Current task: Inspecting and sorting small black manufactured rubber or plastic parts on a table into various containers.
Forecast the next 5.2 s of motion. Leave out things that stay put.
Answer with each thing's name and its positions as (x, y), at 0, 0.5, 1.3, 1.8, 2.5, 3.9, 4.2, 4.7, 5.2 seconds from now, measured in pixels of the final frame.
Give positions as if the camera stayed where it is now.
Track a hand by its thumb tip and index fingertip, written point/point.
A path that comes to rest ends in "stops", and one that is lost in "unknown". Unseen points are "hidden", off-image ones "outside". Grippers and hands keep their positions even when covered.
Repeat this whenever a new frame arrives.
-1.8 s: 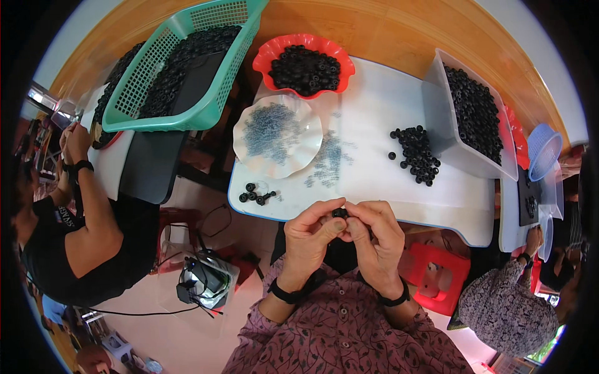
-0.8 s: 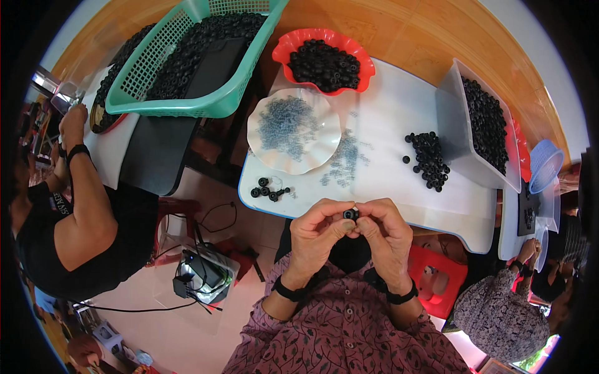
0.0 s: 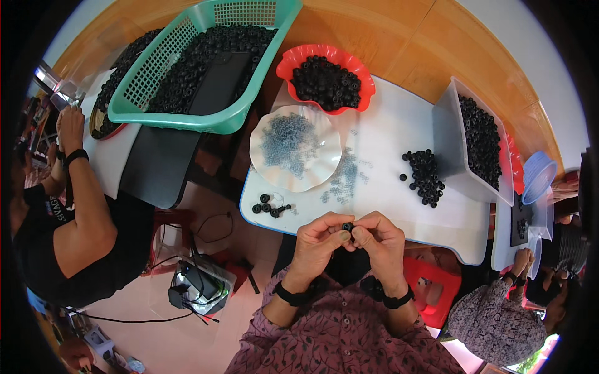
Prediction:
small black round part: (347, 227) (338, 217) hidden hidden hidden hidden hidden hidden hidden
small black round part: (403, 177) (403, 177) (403, 177) (403, 177) (402, 179) (345, 222) (345, 220) (340, 218) (346, 220)
small metal spring: hidden hidden hidden hidden hidden hidden (362, 181) (365, 198) (352, 219)
left hand: (347, 234)/(353, 218) (336, 221)/(343, 206) (320, 208)/(328, 197) (322, 210)/(329, 199) (320, 211)/(326, 200) (339, 220)/(345, 212) (337, 220)/(345, 210) (331, 218)/(340, 208) (338, 220)/(345, 210)
right hand: (358, 229)/(356, 226) (348, 223)/(348, 218) (354, 100)/(358, 84) (388, 194)/(390, 185) (404, 193)/(405, 178) (375, 194)/(375, 184) (368, 187)/(370, 179) (372, 201)/(372, 197) (361, 220)/(362, 216)

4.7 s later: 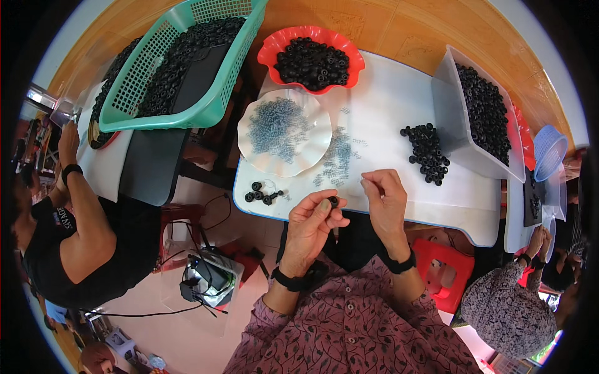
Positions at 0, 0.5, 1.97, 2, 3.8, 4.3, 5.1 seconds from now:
small black round part: (333, 201) (340, 203) (351, 211) (350, 210) (345, 207) stops
small metal spring: (361, 179) (346, 202) (355, 207) (356, 206) hidden hidden hidden
left hand: (325, 202)/(334, 191) (333, 204)/(339, 193) (346, 212)/(351, 201) (346, 212)/(352, 201) (337, 204)/(349, 197) stops
right hand: (369, 182)/(369, 177) (356, 203)/(356, 198) (364, 210)/(366, 207) (367, 209)/(368, 205) (421, 172)/(418, 153) (423, 162)/(420, 158) (414, 163)/(414, 160)

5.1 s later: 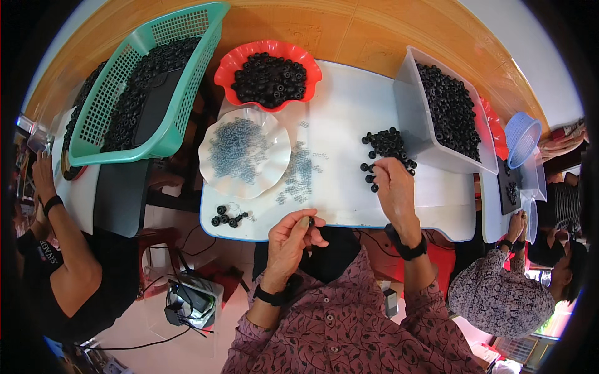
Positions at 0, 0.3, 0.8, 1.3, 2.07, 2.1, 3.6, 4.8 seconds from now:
small black round cap: hidden (350, 187) (347, 184) (345, 186) (330, 213) (330, 213) (318, 224) (315, 227)
right hand: (379, 170)/(378, 166) (358, 192)/(358, 187) (353, 191)/(351, 182) (349, 190)/(348, 184) (335, 216)/(330, 205) (335, 217)/(330, 206) (324, 226)/(319, 218) (321, 227)/(319, 219)

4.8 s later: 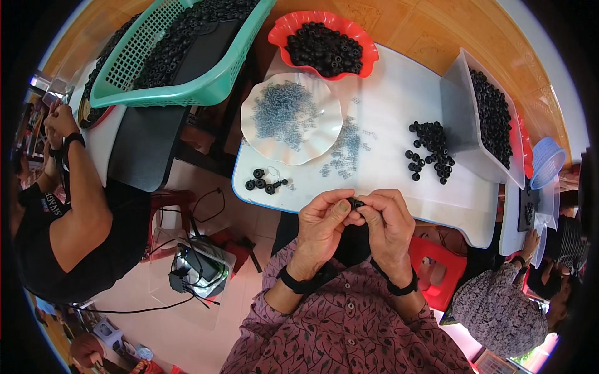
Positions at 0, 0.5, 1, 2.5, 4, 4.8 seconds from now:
left hand: (342, 204)/(349, 192) (348, 207)/(352, 195) (345, 204)/(354, 193) (347, 210)/(353, 199) (347, 211)/(355, 203) (343, 218)/(351, 201)
right hand: (365, 206)/(365, 198) (367, 208)/(367, 199) (367, 208)/(367, 199) (368, 210)/(369, 203) (375, 212)/(373, 202) (333, 221)/(349, 195)

